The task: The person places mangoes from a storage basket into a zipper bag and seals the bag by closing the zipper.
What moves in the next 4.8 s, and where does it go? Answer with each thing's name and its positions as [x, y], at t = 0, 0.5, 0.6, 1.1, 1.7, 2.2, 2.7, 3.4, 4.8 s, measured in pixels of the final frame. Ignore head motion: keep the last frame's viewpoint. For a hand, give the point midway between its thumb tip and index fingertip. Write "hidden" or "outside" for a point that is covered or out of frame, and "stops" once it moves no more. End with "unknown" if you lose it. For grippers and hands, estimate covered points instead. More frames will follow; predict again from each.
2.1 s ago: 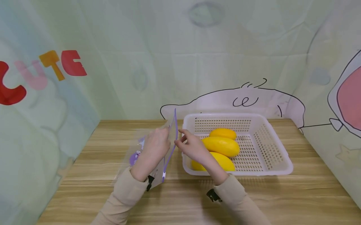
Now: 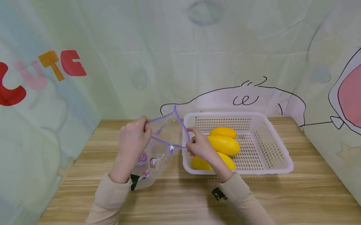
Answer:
left hand: [139, 127] [145, 131] [146, 132] [148, 130] [147, 130] [156, 132] stops
right hand: [180, 136] [180, 138] [180, 138] [181, 138] [181, 138] [181, 138] [183, 140] [188, 149] [192, 159]

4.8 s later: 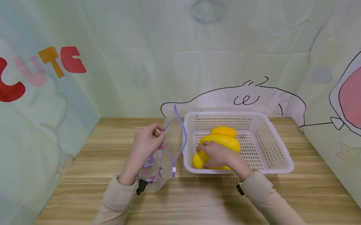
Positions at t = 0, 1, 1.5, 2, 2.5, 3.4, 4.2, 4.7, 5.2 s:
large yellow mango: [213, 161] [213, 161] [212, 161] [214, 159] [212, 155] [206, 146] [197, 135] [191, 129] [185, 124]
right hand: [192, 158] [193, 157] [192, 157] [193, 154] [193, 148] [189, 137] [185, 125] [181, 119] [178, 116]

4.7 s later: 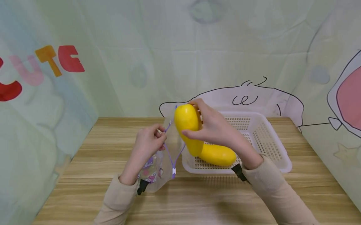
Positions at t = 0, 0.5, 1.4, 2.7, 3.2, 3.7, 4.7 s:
large yellow mango: [189, 129] [183, 124] [178, 135] [173, 145] [170, 148] [167, 149] [167, 150]
right hand: [179, 119] [176, 115] [171, 124] [167, 135] [166, 134] [168, 135] [189, 140]

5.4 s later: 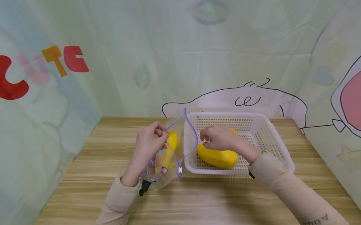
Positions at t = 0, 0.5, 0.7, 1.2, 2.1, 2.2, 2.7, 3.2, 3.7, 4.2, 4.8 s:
large yellow mango: [217, 156] [217, 156] [217, 156] [217, 156] [216, 157] [216, 157] [216, 157] [216, 154] [217, 150] [215, 143] [214, 139]
right hand: [197, 142] [195, 145] [195, 147] [194, 148] [195, 153] [195, 153] [195, 153] [196, 150] [195, 146] [194, 136] [194, 131]

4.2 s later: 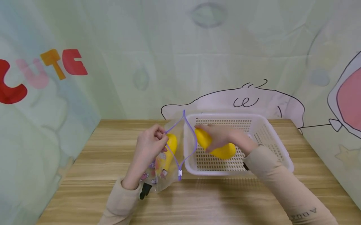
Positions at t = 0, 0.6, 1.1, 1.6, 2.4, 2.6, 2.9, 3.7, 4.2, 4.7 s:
large yellow mango: [169, 152] [170, 152] [170, 152] [170, 151] [170, 152] [170, 151] [170, 153] [168, 157] [165, 159] [162, 160]
large yellow mango: [215, 144] [214, 140] [210, 138] [203, 134] [195, 129] [189, 130] [186, 134] [181, 139] [177, 146] [176, 148]
right hand: [194, 138] [194, 132] [192, 129] [187, 126] [183, 121] [179, 122] [176, 125] [173, 127] [171, 134] [173, 136]

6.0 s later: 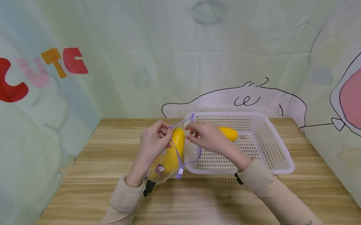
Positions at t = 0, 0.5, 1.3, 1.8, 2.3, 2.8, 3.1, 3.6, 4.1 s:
small orange-yellow mango: [227, 134] [227, 134] [227, 134] [227, 134] [227, 134] [219, 135] stops
right hand: [179, 134] [192, 132] [200, 128] [204, 129] [207, 130] [208, 131] stops

